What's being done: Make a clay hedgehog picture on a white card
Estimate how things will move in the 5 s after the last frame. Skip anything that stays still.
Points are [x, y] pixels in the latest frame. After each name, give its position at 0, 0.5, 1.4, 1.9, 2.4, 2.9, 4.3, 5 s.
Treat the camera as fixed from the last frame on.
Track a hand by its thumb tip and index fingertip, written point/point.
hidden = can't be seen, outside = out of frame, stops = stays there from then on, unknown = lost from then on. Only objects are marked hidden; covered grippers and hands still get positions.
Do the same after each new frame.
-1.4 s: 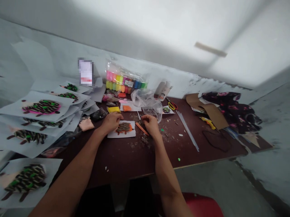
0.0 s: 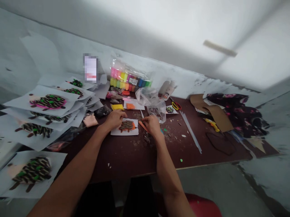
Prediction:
left hand: [122, 116]/[126, 118] [122, 116]/[126, 118] [125, 117]/[131, 119] [124, 120]/[133, 121] [124, 121]/[133, 121] [125, 121]/[133, 122] [125, 121]/[133, 122] [123, 118]/[131, 116]
right hand: [144, 121]/[141, 120] [145, 121]/[143, 122] [138, 122]/[135, 122] [136, 124]/[134, 124] [135, 124]/[133, 125] [135, 124]/[133, 126] [146, 120]/[144, 121] [143, 118]/[141, 118]

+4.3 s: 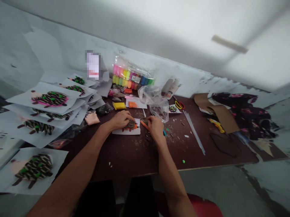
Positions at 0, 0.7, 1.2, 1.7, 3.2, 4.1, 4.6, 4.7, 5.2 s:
left hand: [127, 119]/[135, 121] [125, 117]/[133, 115] [125, 116]/[133, 115] [126, 116]/[134, 115] [127, 121]/[135, 122] [127, 120]/[136, 121] [127, 120]/[136, 121] [128, 121]/[135, 121] [123, 116]/[131, 115]
right hand: [148, 120]/[146, 120] [145, 117]/[143, 117] [142, 121]/[142, 121] [141, 124]/[138, 124] [138, 124]/[135, 125] [138, 123]/[135, 122] [136, 124]/[134, 124] [136, 124]/[134, 124] [146, 120]/[144, 119]

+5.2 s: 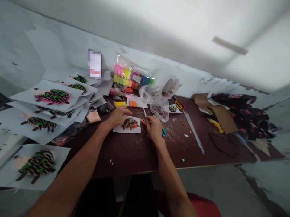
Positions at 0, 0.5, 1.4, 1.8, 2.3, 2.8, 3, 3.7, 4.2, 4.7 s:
right hand: [147, 119]/[144, 118] [149, 122]/[147, 122] [144, 121]/[142, 122] [140, 125]/[136, 123] [140, 124]/[137, 125] [139, 124]/[137, 125] [139, 124]/[136, 125] [138, 125]/[136, 126] [146, 120]/[144, 120] [144, 119]/[143, 119]

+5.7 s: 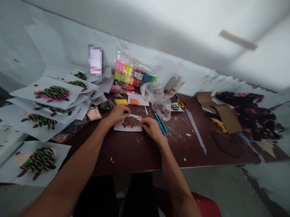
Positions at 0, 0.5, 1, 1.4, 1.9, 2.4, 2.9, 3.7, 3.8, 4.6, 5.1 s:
left hand: [127, 114]/[130, 114] [127, 114]/[129, 115] [126, 114]/[129, 114] [126, 114]/[129, 115] [126, 114]/[129, 115] [127, 114]/[130, 114] [127, 114]/[131, 114] [127, 113]/[131, 113] [127, 114]/[131, 114] [121, 109]/[126, 109] [116, 113]/[122, 113]
right hand: [141, 124]/[138, 124] [141, 124]/[138, 124] [140, 124]/[137, 125] [140, 123]/[137, 125] [139, 124]/[138, 124] [141, 123]/[139, 122] [142, 120]/[138, 120] [123, 131]/[129, 115] [123, 131]/[130, 116] [145, 117]/[145, 114] [148, 118]/[144, 116]

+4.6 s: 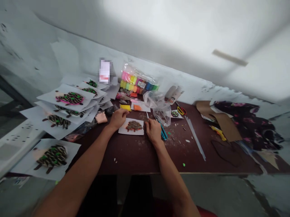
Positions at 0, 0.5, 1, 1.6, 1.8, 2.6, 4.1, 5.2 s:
yellow clay packet: [126, 107] [126, 107] [126, 107] [126, 107] [126, 107] [126, 107] [136, 112] [131, 115]
left hand: [125, 113]/[129, 114] [120, 117]/[125, 117] [119, 121]/[125, 119] [120, 121]/[126, 119] [120, 120]/[126, 119] [119, 117]/[125, 115] [140, 116]/[140, 112] [134, 111]/[135, 109]
right hand: [147, 122]/[146, 120] [149, 123]/[145, 121] [147, 124]/[142, 120] [145, 125]/[140, 122] [145, 123]/[141, 121] [144, 115]/[141, 116] [143, 114]/[139, 113] [148, 112]/[143, 114]

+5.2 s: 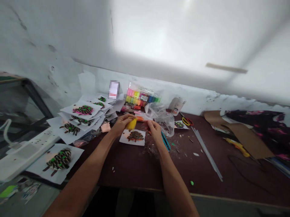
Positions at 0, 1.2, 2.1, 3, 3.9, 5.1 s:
yellow clay packet: [132, 124] [136, 123] [135, 124] [134, 125] [136, 126] [141, 123]
left hand: [134, 119]/[135, 118] [140, 126]/[138, 124] [139, 126]/[138, 125] [136, 129]/[139, 126] [140, 124]/[137, 126] [142, 126]/[139, 128]
right hand: [147, 120]/[142, 123] [140, 125]/[140, 129] [138, 127]/[138, 130] [136, 131]/[137, 130] [139, 125]/[140, 129] [139, 127]/[142, 132]

